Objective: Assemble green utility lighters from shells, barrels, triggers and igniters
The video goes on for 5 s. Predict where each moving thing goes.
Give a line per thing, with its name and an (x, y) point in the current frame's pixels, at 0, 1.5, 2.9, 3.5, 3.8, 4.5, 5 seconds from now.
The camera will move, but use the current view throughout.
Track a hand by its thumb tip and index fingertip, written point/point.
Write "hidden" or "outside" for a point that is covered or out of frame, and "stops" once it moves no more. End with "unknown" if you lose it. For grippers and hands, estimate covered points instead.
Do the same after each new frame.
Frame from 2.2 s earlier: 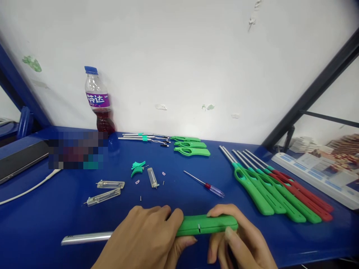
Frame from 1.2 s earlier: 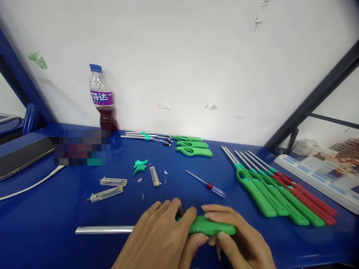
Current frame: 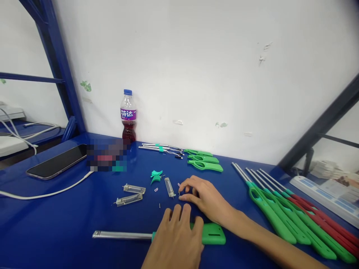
green utility lighter: (199, 234) (198, 232) (187, 222) stops
purple-handled screwdriver: (222, 201) (222, 201) (222, 201) (222, 201) (222, 201) (222, 201) (217, 195)
tiny screw: (179, 194) (197, 176) (195, 196) (193, 198) (193, 198) (194, 203) hidden
left hand: (187, 239)/(194, 227) (184, 235)/(194, 224) (178, 228)/(186, 215) (182, 228)/(189, 214) (183, 230)/(189, 215) (184, 233)/(189, 214) (187, 233)/(190, 215)
right hand: (181, 197)/(180, 194) (195, 173)/(193, 178) (194, 199)/(218, 210) (192, 198)/(213, 212) (192, 198)/(211, 212) (193, 202)/(211, 212) (207, 182)/(211, 188)

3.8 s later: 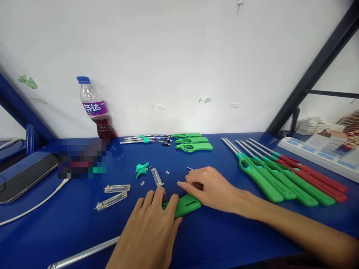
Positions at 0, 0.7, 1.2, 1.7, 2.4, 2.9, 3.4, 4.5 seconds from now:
purple-handled screwdriver: (194, 170) (194, 170) (204, 175) (206, 168) (210, 185) (218, 168) (211, 174) (210, 171)
left hand: (172, 217)/(178, 201) (173, 221)/(178, 200) (176, 219)/(179, 201) (175, 212)/(183, 197) (170, 201)/(181, 188) (192, 205)/(194, 188) (190, 205)/(194, 192) (191, 206)/(194, 194)
right hand: (178, 185)/(200, 193) (180, 188)/(199, 194) (192, 164)/(198, 169) (196, 163)/(200, 169) (193, 192)/(195, 186) (221, 155)/(213, 165) (212, 165)/(208, 174) (207, 164)/(207, 168)

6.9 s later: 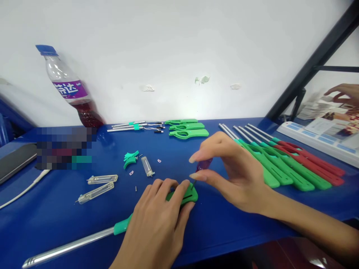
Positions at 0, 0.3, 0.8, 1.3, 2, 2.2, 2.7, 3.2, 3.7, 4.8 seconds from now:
green utility lighter: (170, 198) (170, 198) (168, 200) (160, 204) stops
purple-handled screwdriver: (199, 169) (194, 173) (194, 173) (190, 178) (191, 177) (191, 175) (191, 180) (194, 177) (193, 182) (189, 183)
left hand: (186, 198)/(190, 184) (186, 199)/(190, 187) (182, 199)/(187, 189) (180, 199)/(189, 187) (180, 187)/(193, 188) (178, 186)/(189, 187) (177, 188)/(188, 196) stops
right hand: (193, 176)/(192, 163) (195, 173)/(177, 156) (192, 178)/(180, 160) (193, 178)/(170, 166) (185, 184)/(180, 165) (178, 191)/(171, 168) (171, 199)/(191, 187) (172, 202)/(198, 187) (175, 203)/(196, 191) (178, 210)/(181, 185)

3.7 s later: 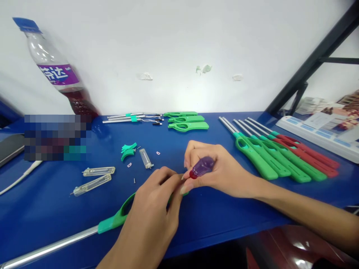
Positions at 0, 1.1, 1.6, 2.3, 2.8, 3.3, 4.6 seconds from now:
green utility lighter: (159, 197) (158, 197) (159, 197) (162, 195) (158, 191) (232, 161) (242, 168)
purple-handled screwdriver: (194, 173) (190, 175) (191, 172) (196, 155) (191, 160) stops
left hand: (181, 179)/(189, 187) (178, 180)/(189, 187) (179, 179)/(188, 184) (172, 187)/(186, 172) (141, 217)/(169, 174) (140, 212)/(189, 169) (120, 179)/(142, 171)
right hand: (176, 195)/(197, 182) (179, 201)/(182, 176) (186, 180)/(189, 153) (183, 144)/(180, 138) (181, 153)/(179, 150) (249, 180)/(245, 158) (195, 136)/(194, 129)

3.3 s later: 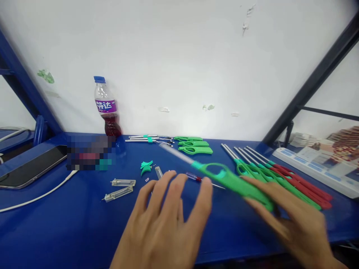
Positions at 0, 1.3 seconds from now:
green utility lighter: (234, 182) (245, 192)
left hand: (171, 209)/(205, 181) (147, 188)/(160, 185)
right hand: (249, 198)/(244, 179) (202, 158)/(201, 152)

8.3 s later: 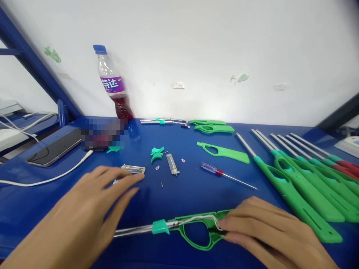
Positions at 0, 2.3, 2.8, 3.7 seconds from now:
metal barrel with teal collar and wires: (151, 228) (140, 227) (143, 223) (147, 213)
right hand: (231, 236)/(220, 227) (225, 236)/(228, 236) (227, 238)/(226, 238) (227, 235)/(227, 235)

